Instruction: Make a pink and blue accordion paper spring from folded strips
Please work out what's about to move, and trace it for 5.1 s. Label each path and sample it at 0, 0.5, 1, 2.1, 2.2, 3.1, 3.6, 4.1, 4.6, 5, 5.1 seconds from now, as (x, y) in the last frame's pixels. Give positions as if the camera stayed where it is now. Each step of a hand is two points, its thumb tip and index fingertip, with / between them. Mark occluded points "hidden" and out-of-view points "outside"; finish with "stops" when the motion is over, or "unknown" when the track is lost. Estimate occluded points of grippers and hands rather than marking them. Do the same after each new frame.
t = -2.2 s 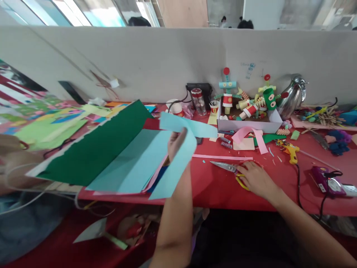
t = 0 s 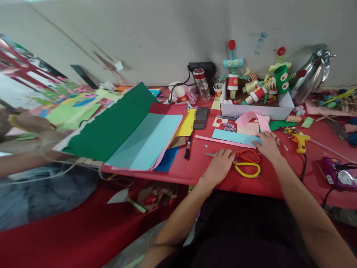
scissors with yellow and red handles: (236, 160) (223, 152) (157, 132) (158, 136) stops
wide pink paper strip: (253, 115) (253, 115) (253, 115) (255, 111) (249, 123) (235, 168) stops
left hand: (227, 160)/(235, 155) (209, 158)/(219, 148) (153, 137)/(155, 135) (244, 136)/(245, 131) (247, 139)/(247, 131) (243, 178)/(246, 175) (232, 173)/(233, 172) (230, 172)/(231, 172) (211, 169)/(209, 173) (207, 169)/(210, 168) (208, 171)/(215, 166)
right hand: (254, 141)/(255, 137) (255, 141)/(257, 137) (254, 140)/(256, 137) (269, 131)/(264, 124) (266, 135)/(257, 129) (257, 175)/(251, 173) (254, 173)/(253, 175) (250, 170)/(250, 174) (259, 168)/(265, 175) (267, 170)/(264, 170) (266, 173)/(258, 171)

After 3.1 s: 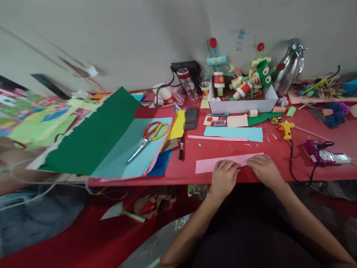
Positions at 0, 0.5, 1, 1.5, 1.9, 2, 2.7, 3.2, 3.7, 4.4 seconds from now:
left hand: (238, 169)/(241, 166) (227, 166)/(229, 165) (226, 166)/(227, 166) (207, 166)/(206, 169) (204, 166)/(206, 164) (204, 168)/(211, 162) (233, 177)/(232, 164) (226, 182)/(214, 166) (226, 181)/(214, 167) (244, 181)/(240, 164)
right hand: (251, 164)/(245, 164) (248, 163)/(248, 165) (244, 160)/(245, 164) (252, 157)/(259, 163) (260, 158)/(257, 159) (260, 161)/(252, 161) (238, 178)/(237, 164) (240, 177)/(238, 164) (242, 178)/(242, 164) (261, 165)/(260, 163)

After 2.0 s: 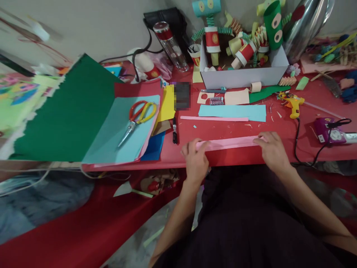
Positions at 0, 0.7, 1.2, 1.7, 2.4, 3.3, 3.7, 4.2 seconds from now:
left hand: (201, 150)/(208, 144) (233, 160)/(231, 146) (224, 164)/(212, 149) (224, 163)/(212, 149) (244, 163)/(240, 146) (229, 142)/(232, 137) (230, 142)/(233, 141) (224, 144)/(230, 141)
right hand: (261, 142)/(253, 143) (238, 160)/(237, 146) (239, 160)/(238, 146) (241, 161)/(242, 146) (263, 147)/(261, 145) (243, 141)/(239, 139) (245, 138)/(241, 141) (250, 139)/(242, 140)

